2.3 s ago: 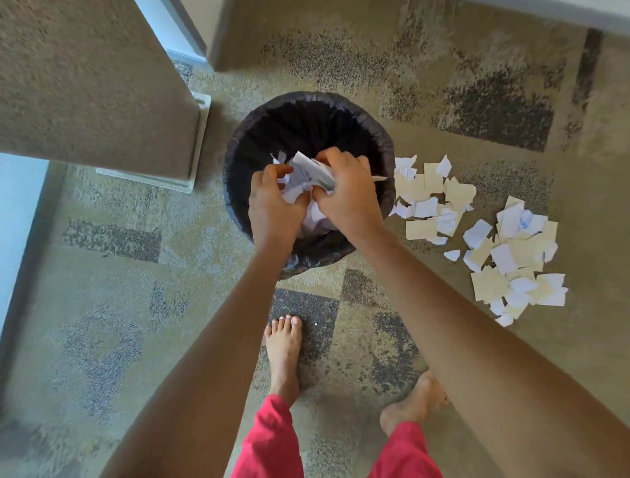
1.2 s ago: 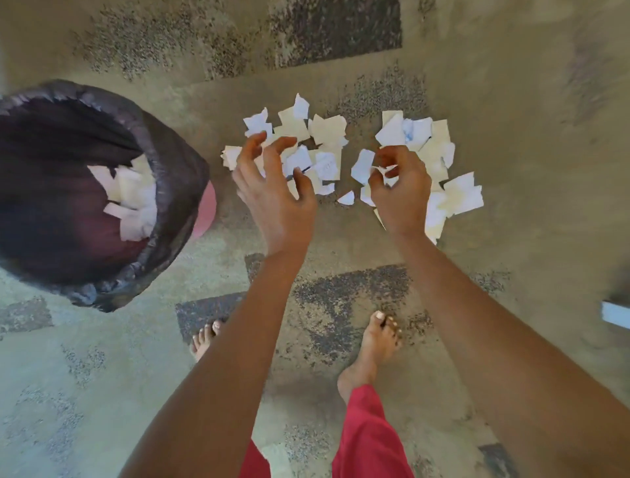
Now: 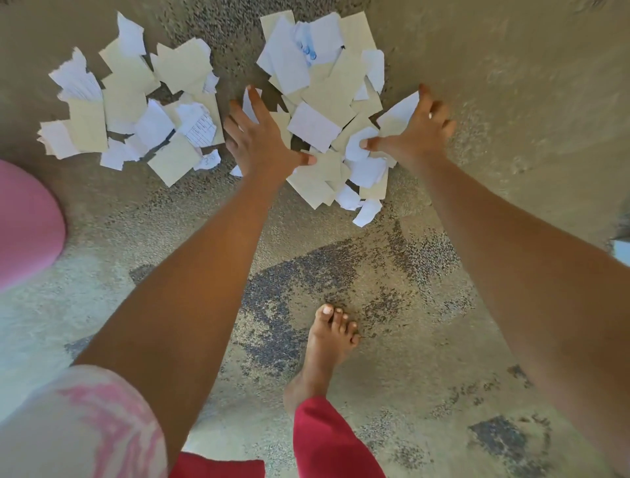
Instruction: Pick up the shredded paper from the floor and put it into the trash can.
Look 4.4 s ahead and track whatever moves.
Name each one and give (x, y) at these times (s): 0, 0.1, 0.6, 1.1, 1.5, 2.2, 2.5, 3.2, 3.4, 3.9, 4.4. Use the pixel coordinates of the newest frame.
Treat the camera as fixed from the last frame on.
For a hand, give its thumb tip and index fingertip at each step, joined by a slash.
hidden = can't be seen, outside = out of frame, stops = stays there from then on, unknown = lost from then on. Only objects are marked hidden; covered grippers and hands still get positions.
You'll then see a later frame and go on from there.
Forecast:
bunch of white and cream paper scraps: (340, 166) (339, 164) (332, 161) (328, 166) (334, 168) (299, 174) (257, 162) outside outside outside outside
left hand: (318, 159)/(249, 94) (327, 169)/(261, 106) (330, 189)/(304, 152) (316, 172)/(271, 157) (325, 172)/(298, 168) (248, 173)/(230, 162) (184, 166)/(165, 156) outside unknown
right hand: (361, 143)/(422, 91) (350, 151)/(409, 97) (336, 179)/(352, 136) (324, 175)/(378, 131) (330, 186)/(373, 137) (321, 169)/(327, 151) (278, 161)/(291, 138) outside unknown

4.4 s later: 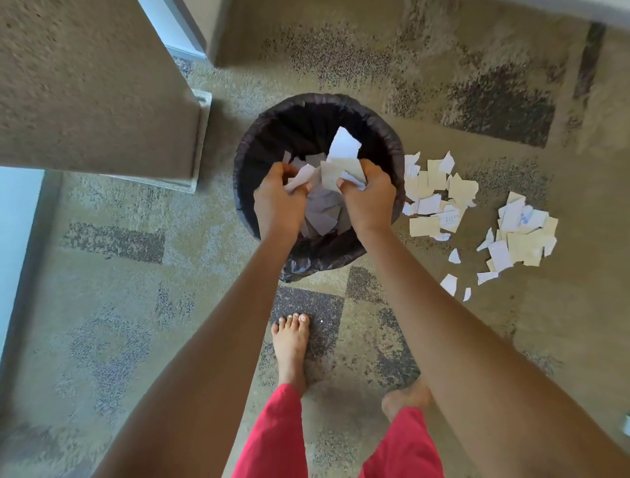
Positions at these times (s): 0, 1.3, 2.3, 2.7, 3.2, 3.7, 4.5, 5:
bunch of white and cream paper scraps: (332, 172) (319, 187) stops
pile of white and cream paper scraps: (437, 197) (437, 197) (420, 199) (423, 235) (422, 256) (427, 263) (424, 264) (426, 269)
left hand: (308, 181)/(299, 175) (479, 208)/(487, 193) (420, 203)/(409, 169) (419, 251)/(414, 213) (407, 260)/(410, 245) (419, 271)/(408, 232) (413, 273)/(410, 251) (416, 273)/(415, 256)
right hand: (344, 181)/(346, 174) (487, 203)/(495, 191) (426, 225)/(426, 177) (428, 261)/(426, 217) (433, 272)/(431, 244) (428, 280)/(442, 240) (429, 274)/(442, 248) (438, 275)/(441, 258)

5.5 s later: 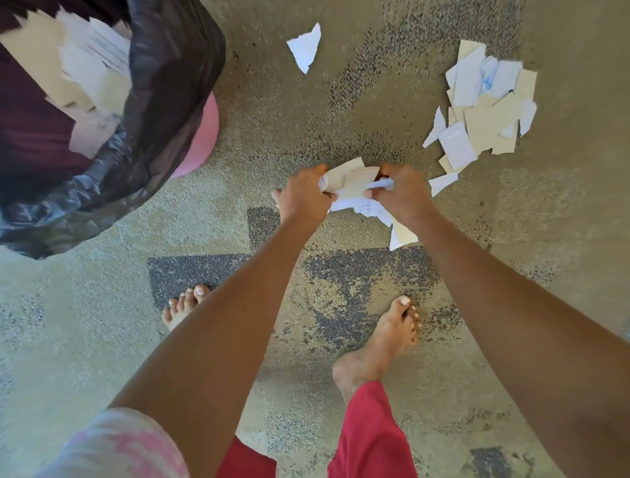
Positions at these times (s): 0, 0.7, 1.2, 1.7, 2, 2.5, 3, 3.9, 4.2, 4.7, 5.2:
pile of white and cream paper scraps: (351, 187) (370, 94) outside outside outside outside stops
pile of paper scraps with blue ink: (484, 106) (484, 106) (484, 106) (484, 106) (484, 106) (484, 106) (484, 106) (480, 103) (478, 106) (483, 114) (438, 165)
left hand: (333, 196)/(328, 167) (326, 124)/(296, 102) outside outside outside outside outside (336, 63)/(289, 25) (406, 53)/(360, 23) (468, 125)/(482, 70) (413, 171)/(444, 112)
right hand: (368, 193)/(369, 178) (423, 80)/(447, 79) unknown

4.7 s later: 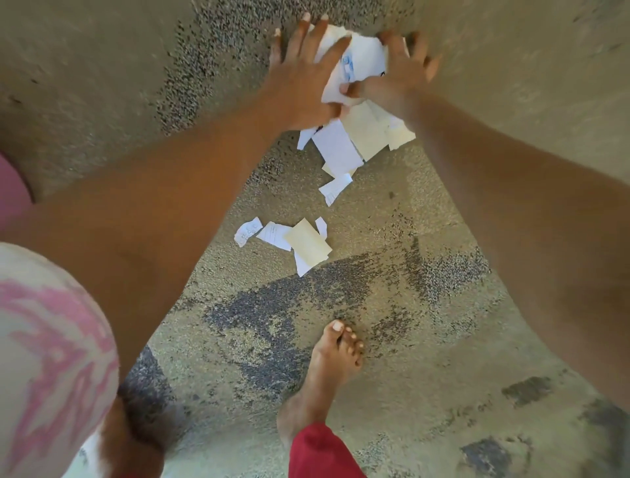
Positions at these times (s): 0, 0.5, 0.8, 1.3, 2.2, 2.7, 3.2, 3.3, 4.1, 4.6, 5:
pile of paper scraps with blue ink: (354, 94) (318, 168) (298, 214) (257, 239) outside outside outside outside outside stops
small bunch of paper scraps: hidden hidden hidden (255, 286) (255, 286) (255, 286) (255, 286) (255, 286) (255, 286) (255, 286) (267, 273)
left hand: (342, 110)/(338, 38) (296, 180)/(306, 104) (279, 213)/(290, 176) (222, 248)/(230, 225) unknown
right hand: (341, 90)/(383, 41) (320, 216)/(339, 136) (294, 246)/(320, 181) (264, 262)/(277, 224) unknown

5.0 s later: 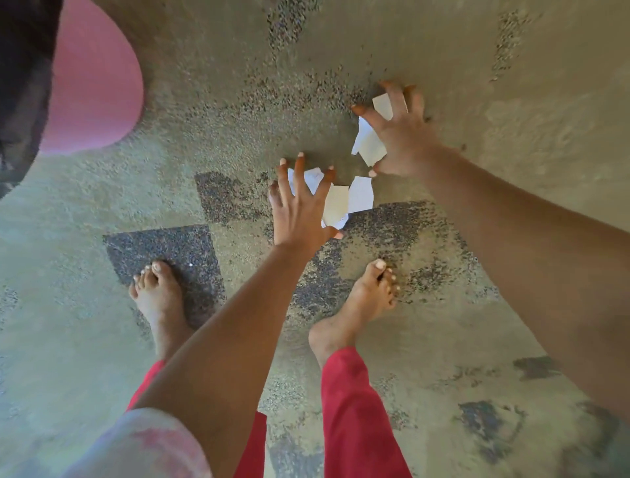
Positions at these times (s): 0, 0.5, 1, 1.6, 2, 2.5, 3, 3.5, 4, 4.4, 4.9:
small bunch of paper scraps: (333, 199) (340, 197) (333, 208) (315, 190) (273, 170) outside outside outside stops
tiny white paper scrap: hidden hidden hidden hidden (282, 205) (282, 205) (282, 205) (282, 205) (282, 205) (284, 203) (272, 196)
left hand: (337, 236)/(324, 170) (316, 223)/(318, 185) (313, 207)/(317, 193) (296, 200)/(294, 191) (230, 167)/(231, 162) unknown
right hand: (377, 179)/(363, 114) (330, 233)/(346, 169) (340, 226)/(340, 196) (323, 202)/(319, 180) (277, 173)/(268, 151) unknown

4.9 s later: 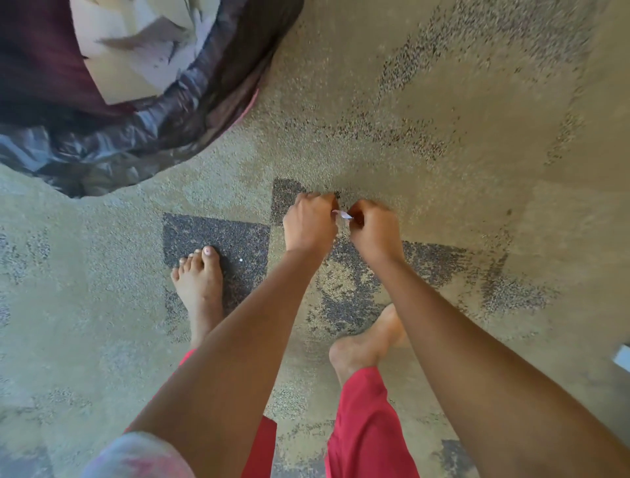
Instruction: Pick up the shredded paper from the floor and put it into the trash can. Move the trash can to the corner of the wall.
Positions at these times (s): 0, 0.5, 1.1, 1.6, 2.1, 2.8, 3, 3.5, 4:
pink trash can with black liner: (128, 84) (128, 84) (176, 32) (174, 48) outside hidden hidden hidden hidden
tiny white paper scrap: (343, 214) (281, 144) hidden hidden hidden hidden hidden hidden hidden
left hand: (329, 210)/(331, 204) (266, 141)/(276, 147) outside outside outside unknown
right hand: (356, 219)/(352, 212) (281, 117)/(278, 103) outside outside outside unknown

